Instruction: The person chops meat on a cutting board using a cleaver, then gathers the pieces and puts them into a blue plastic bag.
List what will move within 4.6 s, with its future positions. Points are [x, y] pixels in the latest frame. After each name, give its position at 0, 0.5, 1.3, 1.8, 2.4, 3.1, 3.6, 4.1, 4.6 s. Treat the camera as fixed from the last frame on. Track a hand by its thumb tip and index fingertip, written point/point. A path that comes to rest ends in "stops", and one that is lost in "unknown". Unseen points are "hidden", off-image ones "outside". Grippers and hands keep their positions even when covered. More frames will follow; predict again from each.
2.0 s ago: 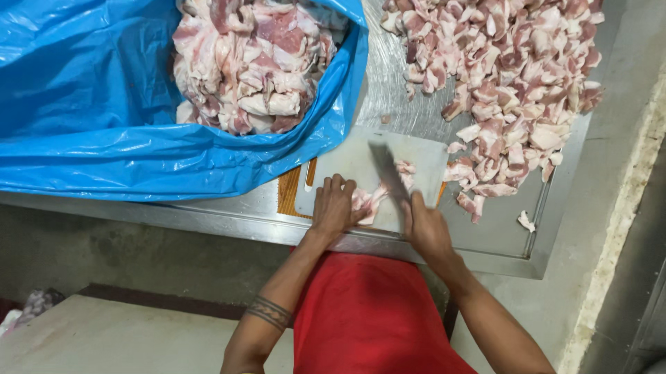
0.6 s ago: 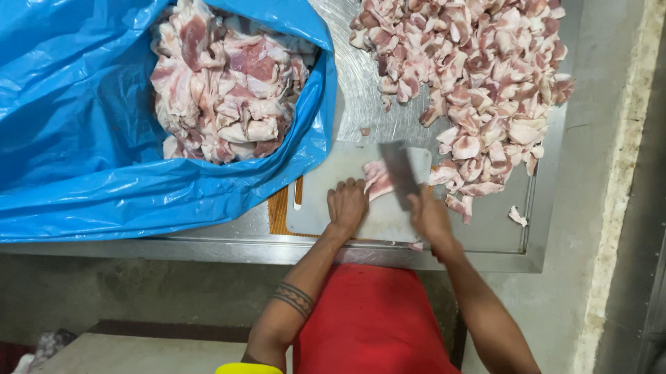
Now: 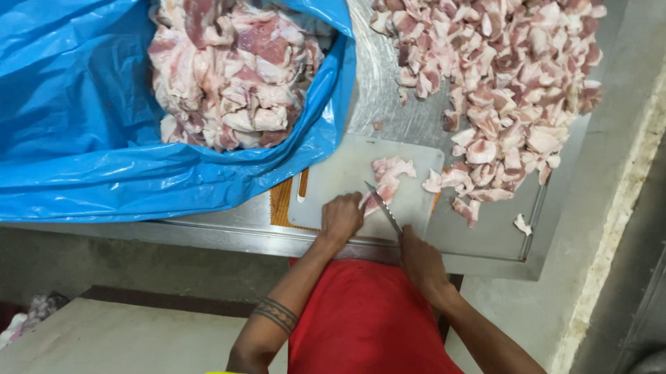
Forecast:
steel meat cleaver: [386, 211] [368, 182] [408, 177] [436, 186] [391, 162] [405, 190] [362, 139] [466, 211] [468, 213]
pink fatty slice of raw meat: [387, 182] [361, 202] [382, 216] [409, 213] [385, 203] [382, 191] [367, 198] [435, 138] hidden
left hand: [364, 203]/[357, 203] [358, 212]/[341, 197] [370, 220]/[365, 212] [408, 233]/[407, 211] [376, 219]/[376, 211] [373, 198]/[363, 200] [368, 207]/[362, 203] [444, 147]/[439, 121] [406, 199]/[404, 189]
right hand: [400, 238]/[406, 238] [384, 211]/[392, 203] [411, 198]/[420, 194] [448, 209]/[454, 208] [402, 190]/[410, 181] [417, 218]/[423, 209] [372, 170]/[382, 167] [469, 229]/[482, 218] [471, 231]/[478, 220]

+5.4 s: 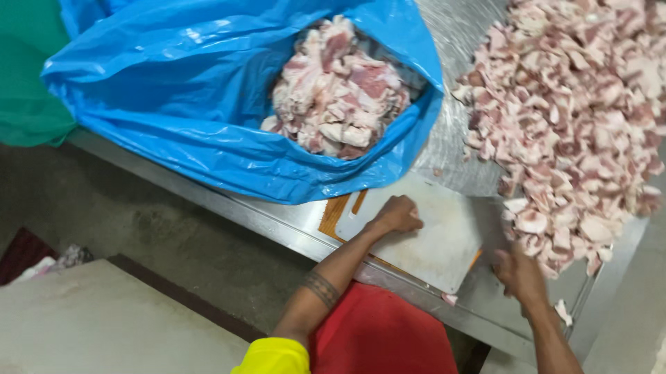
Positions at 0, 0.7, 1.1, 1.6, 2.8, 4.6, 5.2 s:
steel meat cleaver: [491, 231] [482, 237] [487, 231] [505, 250] [453, 243] [510, 228] [438, 223]
long forked strip of raw meat: hidden hidden [388, 95] [436, 232] [424, 230] [365, 202] [365, 202]
left hand: [420, 226]/[411, 222] [355, 34]/[338, 12] [388, 107]/[388, 86] [435, 254]/[434, 221] [421, 236]/[419, 237] [467, 208]/[464, 191] [408, 226]/[401, 220]
right hand: [500, 261]/[504, 262] [477, 256]/[486, 258] [485, 252]/[495, 255] [504, 271]/[507, 270] [452, 267]/[461, 265] [461, 265]/[471, 257] [449, 248]/[457, 245]

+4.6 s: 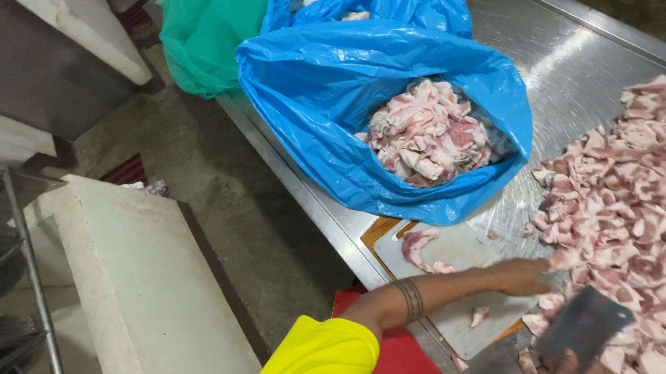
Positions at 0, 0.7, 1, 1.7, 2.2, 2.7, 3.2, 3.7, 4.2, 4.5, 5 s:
steel meat cleaver: [583, 328] [504, 286] [477, 281] [585, 315] [534, 315] [502, 312] [503, 247] [522, 260] [509, 282] [513, 258] [513, 302]
long forked strip of raw meat: [418, 247] [418, 247] [418, 247] [418, 247] [490, 292] [490, 308] [480, 285] [489, 278] [496, 270] [497, 279] [502, 277]
left hand: [539, 287]/[540, 270] [469, 277]/[464, 269] [462, 278]/[462, 278] [501, 282]/[509, 248] [482, 285]/[487, 270] [487, 288]/[484, 283] [472, 279]/[477, 273] [477, 284]/[480, 273] [493, 282]/[492, 277] [494, 285]/[492, 280] [499, 280]/[496, 274]
right hand: [512, 343]/[525, 341] [509, 314]/[518, 316] [474, 308]/[483, 311] [558, 330]/[566, 334] [526, 335]/[533, 335] [495, 339]/[504, 344] [492, 270]/[509, 275] [507, 278]/[519, 285] [502, 285]/[514, 290] [507, 285]/[520, 287] [509, 296]/[522, 298]

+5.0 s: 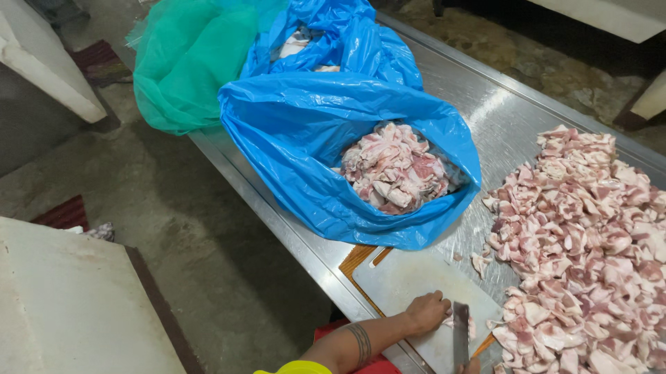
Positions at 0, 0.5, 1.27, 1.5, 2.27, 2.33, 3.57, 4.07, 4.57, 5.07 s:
steel meat cleaver: [461, 337] [462, 292] [522, 338] [446, 335] [483, 333] [483, 330] hidden hidden hidden [510, 309]
left hand: [448, 314]/[445, 310] [447, 319]/[447, 315] [506, 288]/[502, 258] [483, 279]/[492, 263] [394, 172]/[379, 144] [396, 171]/[383, 148] [413, 140]/[411, 131] [429, 137]/[426, 130] [421, 140]/[416, 140] [385, 140]/[381, 141]
right hand: [457, 330]/[468, 332] [458, 316]/[469, 319] [510, 354]/[520, 361] [448, 360]/[454, 356] [481, 352]/[484, 355] [474, 346]/[485, 346] unknown

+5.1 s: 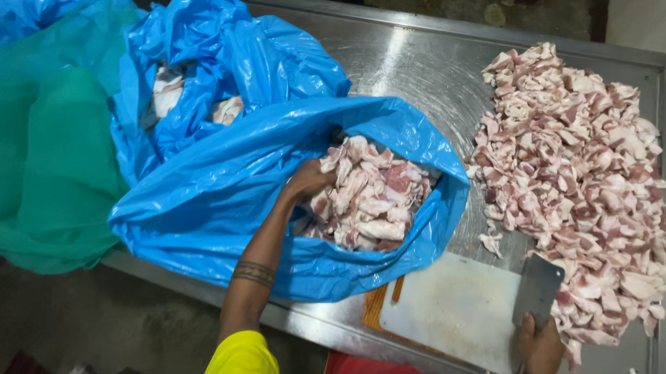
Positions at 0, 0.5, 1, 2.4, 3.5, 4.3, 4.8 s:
steel meat cleaver: [537, 293] [551, 319] [572, 352] [485, 345] [498, 323] [514, 309] outside
curled chunk of raw meat: hidden [432, 274] [512, 336] [487, 324] [463, 338] [481, 327] [513, 310]
left hand: [334, 178]/[329, 177] [459, 281]/[448, 264] [496, 360]/[496, 334] [457, 336]/[450, 334] [456, 347]/[449, 333] [494, 354]/[485, 327] [557, 261]/[549, 229]
right hand: [525, 309]/[539, 312] [550, 349]/[559, 350] outside outside/[508, 371] [499, 353]/[508, 336] [527, 337]/[532, 329] outside

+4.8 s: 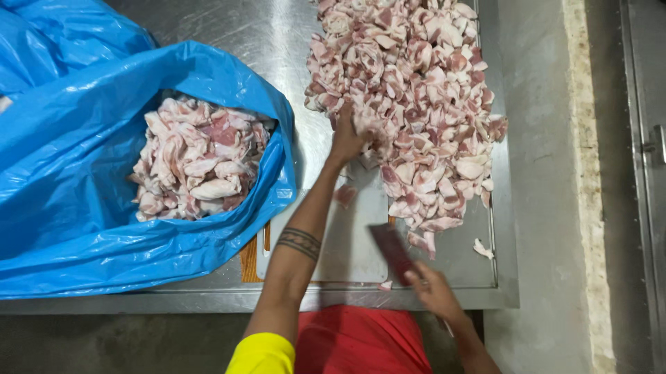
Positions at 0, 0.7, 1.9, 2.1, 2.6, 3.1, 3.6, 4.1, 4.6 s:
steel meat cleaver: [393, 253] [329, 188] [344, 205] [350, 209] [317, 233] [310, 248] [297, 225] [329, 207] [336, 210]
thin pale strip of raw meat: hidden hidden [258, 216] [321, 230] [326, 230] [306, 231] [307, 235] hidden hidden
left hand: [368, 136]/[353, 108] [138, 156]/[96, 144] [258, 222]/[257, 209] [314, 245]/[305, 224] [310, 241]/[305, 237] [296, 249]/[289, 243] [291, 245]/[286, 244] [181, 130]/[163, 119] [211, 99]/[189, 71]
right hand: [409, 272]/[408, 263] [343, 200]/[353, 197] [346, 226]/[357, 217] [357, 232]/[366, 230] [327, 260]/[335, 253] [327, 267]/[335, 264] [316, 244]/[321, 233] [341, 226]/[351, 219] [336, 230]/[347, 227]

